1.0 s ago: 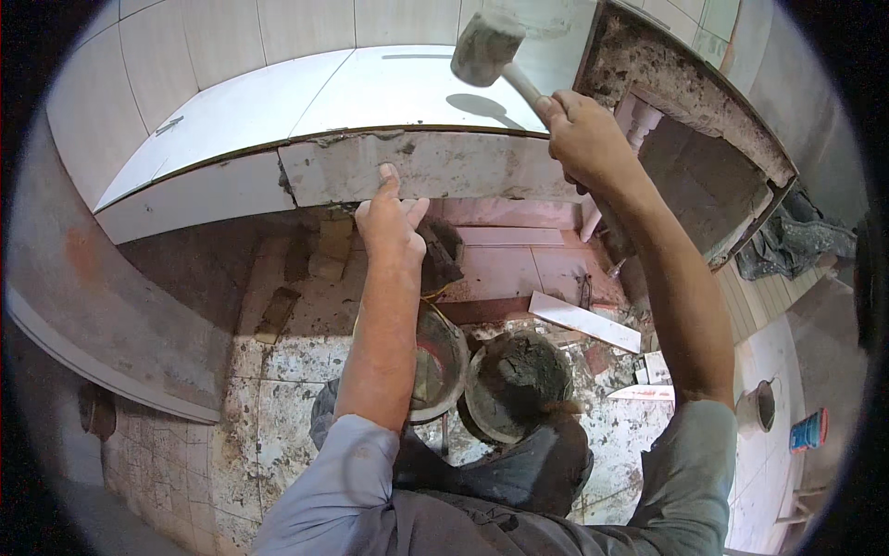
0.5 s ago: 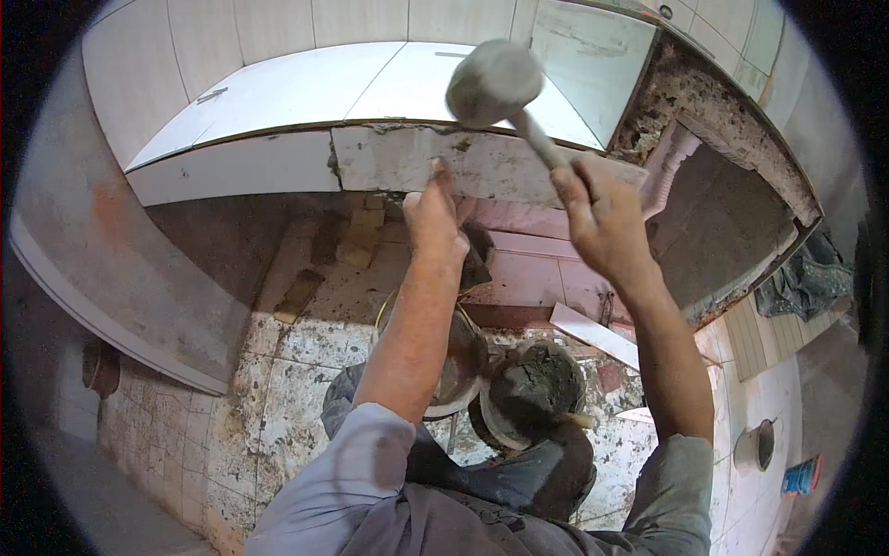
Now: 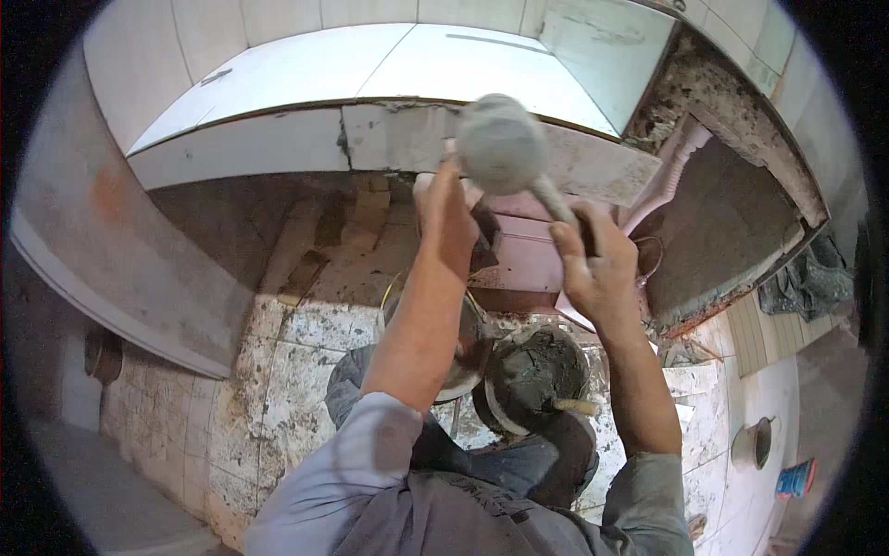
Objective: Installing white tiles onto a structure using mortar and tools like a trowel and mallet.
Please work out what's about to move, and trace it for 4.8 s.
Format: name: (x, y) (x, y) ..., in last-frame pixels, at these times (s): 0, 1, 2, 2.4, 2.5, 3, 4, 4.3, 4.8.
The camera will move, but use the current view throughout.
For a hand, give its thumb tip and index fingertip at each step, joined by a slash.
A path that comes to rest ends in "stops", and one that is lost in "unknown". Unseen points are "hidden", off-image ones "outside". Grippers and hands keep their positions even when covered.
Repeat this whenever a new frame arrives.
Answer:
rubber mallet: (517, 164) (548, 214) (601, 344) (571, 370) (565, 371) (554, 369) (511, 450) (505, 470) (516, 466)
left hand: (456, 143)/(456, 144) (429, 239)/(437, 245) (555, 360)/(547, 357) (536, 364)/(526, 370) (530, 380)/(516, 383) (503, 413)/(502, 385) (381, 302)/(379, 296) (375, 318)/(372, 312) (372, 328)/(369, 322)
right hand: (548, 230)/(565, 218) (558, 277)/(556, 283) (586, 379)/(580, 387) (580, 401)/(585, 401) (580, 402)/(583, 402) (563, 398)/(565, 401) (496, 486)/(496, 494) (483, 505)/(490, 513) (493, 503)/(496, 511)

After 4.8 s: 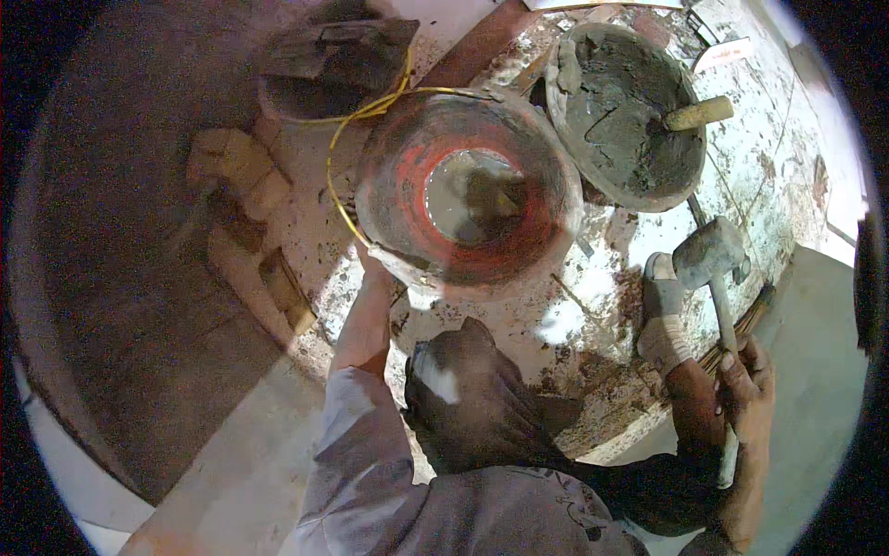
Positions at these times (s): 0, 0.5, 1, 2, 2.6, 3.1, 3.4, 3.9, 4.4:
rubber mallet: (714, 270) (727, 269) (773, 253) (770, 267) (756, 255) (726, 218) (722, 229) (706, 241) (708, 243)
left hand: (388, 233)/(379, 230) (368, 290)/(371, 275) (590, 102)/(570, 105) (482, 213)/(476, 200) (487, 213)/(477, 205) (463, 191)/(448, 179) (442, 203)/(429, 209) (462, 199)/(431, 199) (417, 220)/(398, 194)
right hand: (729, 355)/(728, 349) (739, 351)/(736, 356) (769, 352)/(762, 355) (767, 364)/(762, 363) (758, 347)/(757, 343) (741, 297)/(750, 292) (729, 260)/(735, 245) (721, 248)/(731, 237) (696, 202)/(700, 188)

